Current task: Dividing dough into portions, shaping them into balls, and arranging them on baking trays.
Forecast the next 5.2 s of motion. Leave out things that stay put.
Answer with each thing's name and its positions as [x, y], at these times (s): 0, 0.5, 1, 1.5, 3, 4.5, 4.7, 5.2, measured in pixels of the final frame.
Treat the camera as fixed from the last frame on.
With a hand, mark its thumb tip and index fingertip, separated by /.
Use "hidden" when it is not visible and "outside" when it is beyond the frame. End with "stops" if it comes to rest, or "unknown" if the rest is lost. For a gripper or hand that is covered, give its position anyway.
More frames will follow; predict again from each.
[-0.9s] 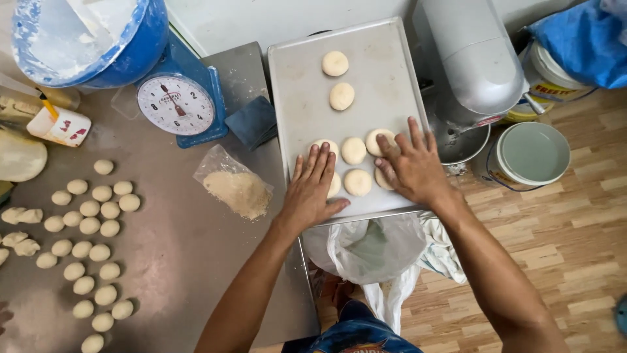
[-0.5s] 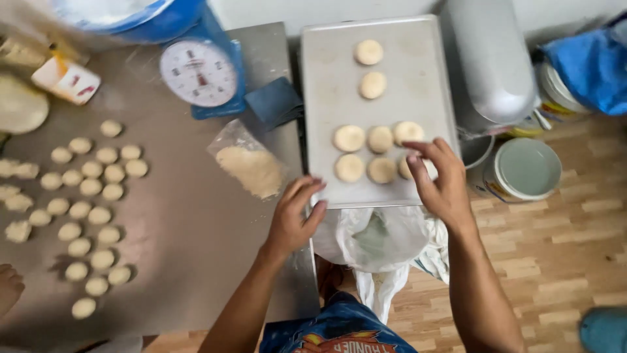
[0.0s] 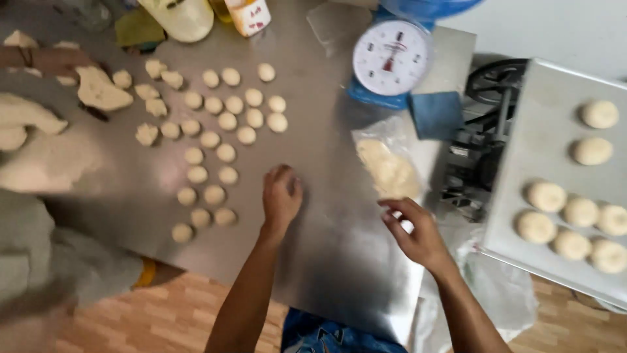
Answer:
round dough ball: [246, 135] [248, 135] [294, 176] [373, 181] [404, 202] [337, 223] [376, 221] [626, 153]
round dough ball: [277, 122] [269, 117] [380, 196] [416, 209] [393, 246] [381, 249] [425, 269] outside
left hand: [298, 178]/[295, 172] [252, 139]/[240, 131] [299, 184]/[295, 168] [378, 195]/[379, 174] [401, 211]/[410, 206] [331, 229]/[328, 218] [361, 223]/[357, 219] [582, 140]/[581, 126]
right hand: [383, 215]/[379, 204] [266, 118]/[270, 111] [376, 193]/[388, 190] [408, 212]/[418, 208] [386, 249]/[399, 238] [371, 256]/[372, 252] [404, 282]/[411, 273] outside

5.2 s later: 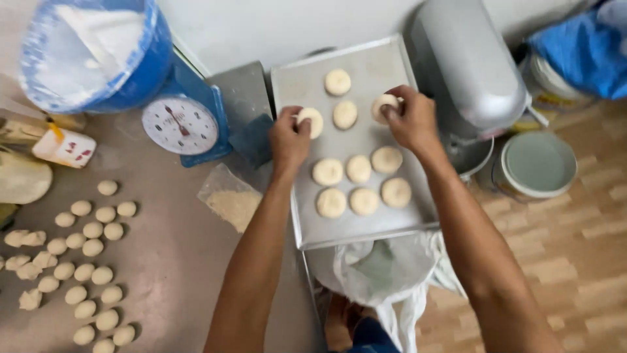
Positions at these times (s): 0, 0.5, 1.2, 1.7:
round dough ball: [310, 123] [319, 115] [301, 120] [194, 157]
round dough ball: [385, 108] [372, 107] [374, 109] [222, 157]
left hand: [306, 120]/[300, 110] [315, 112]/[308, 104] [324, 133]/[325, 120] [128, 250]/[120, 242]
right hand: [385, 106]/[387, 94] [377, 105]/[378, 90] [390, 131]/[380, 109] [190, 271]/[178, 256]

